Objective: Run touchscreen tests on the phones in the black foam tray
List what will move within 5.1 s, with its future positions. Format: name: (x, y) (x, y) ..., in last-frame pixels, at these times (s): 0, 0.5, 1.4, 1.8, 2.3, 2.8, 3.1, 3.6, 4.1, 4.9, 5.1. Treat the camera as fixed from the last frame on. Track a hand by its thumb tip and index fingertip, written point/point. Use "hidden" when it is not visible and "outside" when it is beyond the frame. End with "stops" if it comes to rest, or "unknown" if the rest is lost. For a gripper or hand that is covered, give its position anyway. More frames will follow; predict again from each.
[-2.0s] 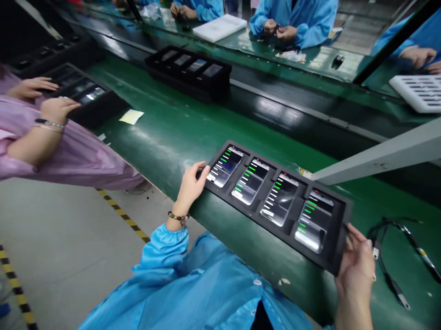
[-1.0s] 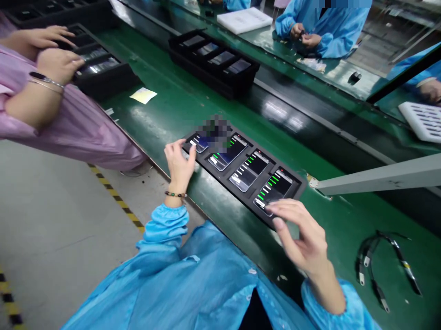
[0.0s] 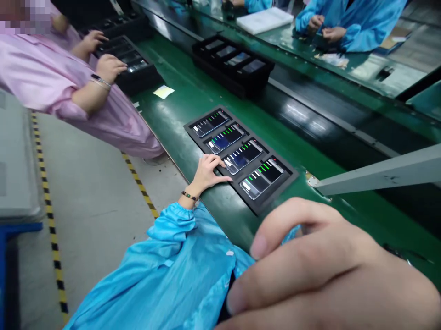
black foam tray with four phones: (237, 149) (219, 118) (197, 95) (192, 89) (192, 89) (192, 89) (192, 89) (192, 89) (192, 89) hidden hidden
stack of black foam trays with phones: (232, 64) (232, 64) (232, 64) (232, 64) (232, 64) (240, 53) (243, 57) (255, 69) (263, 104) (286, 199) (290, 195)
left hand: (231, 180)/(222, 168) (227, 151)/(220, 135) (201, 115)/(193, 105) (246, 125)/(244, 121) (245, 78)/(250, 82) (258, 74)/(263, 86) (256, 81)/(259, 90) (280, 93)/(264, 105) (261, 141)/(258, 143) (229, 127)/(237, 136) (227, 150)/(227, 145)

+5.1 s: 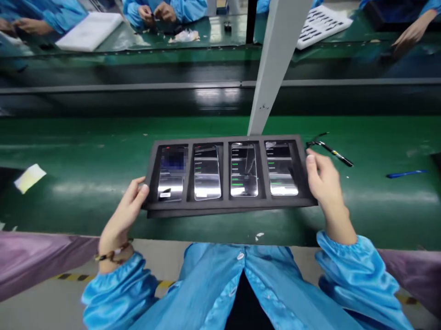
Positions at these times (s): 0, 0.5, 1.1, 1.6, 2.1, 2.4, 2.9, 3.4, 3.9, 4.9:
left hand: (150, 184)/(152, 177) (198, 199)/(194, 176) (163, 177)/(153, 160) (161, 174)/(167, 166) (199, 177)/(202, 164) (167, 169)/(172, 164) (197, 177)/(204, 169) (191, 177)/(195, 167) (197, 176)/(201, 161) (170, 182)/(177, 175)
right hand: (308, 158)/(301, 156) (253, 186)/(244, 169) (302, 160)/(295, 144) (300, 167)/(286, 158) (297, 166)/(289, 151) (300, 166)/(285, 158) (259, 171)/(247, 163) (261, 175)/(250, 165) (262, 181)/(251, 167) (268, 178)/(259, 167)

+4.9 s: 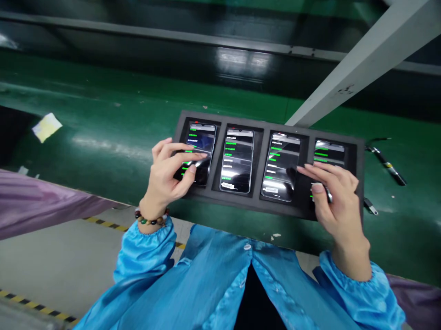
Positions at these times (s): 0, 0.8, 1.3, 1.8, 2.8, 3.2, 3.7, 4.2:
left hand: (195, 166)/(203, 159) (223, 170)/(229, 157) (224, 169)/(231, 157) (221, 174)/(230, 163) (216, 170)/(225, 161) stops
right hand: (313, 186)/(303, 169) (353, 181)/(337, 166) (359, 188)/(333, 181) (301, 176)/(292, 157) (338, 191)/(324, 180) (342, 194)/(327, 182) (340, 194)/(330, 184) (342, 191)/(333, 174)

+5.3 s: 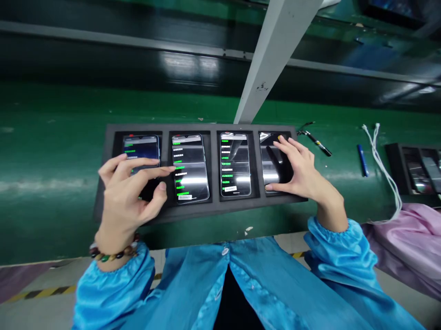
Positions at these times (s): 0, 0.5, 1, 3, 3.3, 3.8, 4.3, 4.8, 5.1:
left hand: (165, 183)/(169, 175) (164, 184)/(170, 175) (163, 183)/(168, 174) (113, 182)/(118, 164) (123, 164)/(123, 147) (129, 184)/(131, 165) (124, 222)/(130, 207) (130, 225)/(136, 208) (153, 219)/(159, 205)
right hand: (266, 188)/(274, 143) (291, 156)/(295, 150) (286, 170)/(278, 157) (286, 158)/(278, 145) (271, 148)/(262, 136) (272, 164)/(263, 151) (281, 193)/(269, 182) (287, 196)/(273, 188) (306, 194)/(291, 185)

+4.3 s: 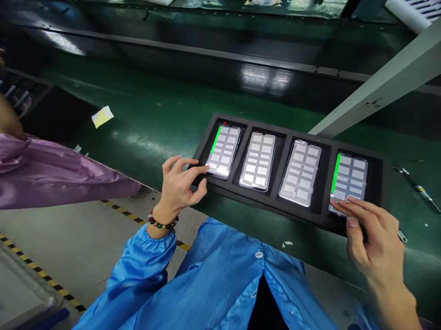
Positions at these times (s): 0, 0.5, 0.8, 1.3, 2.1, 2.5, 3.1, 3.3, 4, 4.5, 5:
left hand: (204, 179)/(210, 171) (204, 184)/(213, 173) (220, 187)/(229, 178) (197, 176)/(203, 169) (210, 186)/(221, 175) (218, 181)/(227, 169) (226, 161)/(233, 147) (229, 154)/(235, 141) (223, 141)/(227, 131) (233, 147)/(238, 137) (233, 151)/(240, 141)
right hand: (348, 221)/(336, 203) (356, 228)/(339, 212) (389, 237)/(365, 219) (364, 236)/(365, 219) (381, 237)/(379, 212) (381, 230)/(380, 204) (379, 197)/(374, 176) (379, 187)/(372, 167) (352, 168)/(343, 151) (378, 185)/(372, 164) (381, 203)/(371, 181)

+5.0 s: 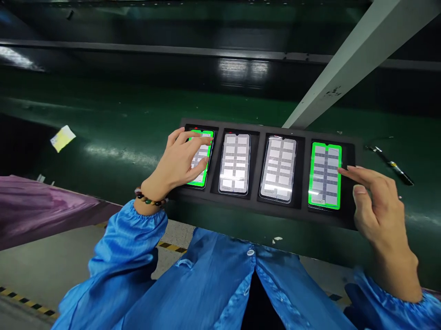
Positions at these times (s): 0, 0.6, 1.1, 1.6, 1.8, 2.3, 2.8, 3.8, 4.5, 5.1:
left hand: (208, 158)/(214, 145) (186, 154)/(189, 150) (185, 151)/(189, 146) stops
right hand: (357, 189)/(346, 168) (340, 164)/(329, 147) (348, 213)/(326, 201) (341, 165)/(329, 146) (342, 167)/(330, 149) (362, 162)/(348, 146) (366, 180)/(340, 168) (341, 189)/(324, 171) (331, 180)/(317, 163) (344, 199)/(328, 181)

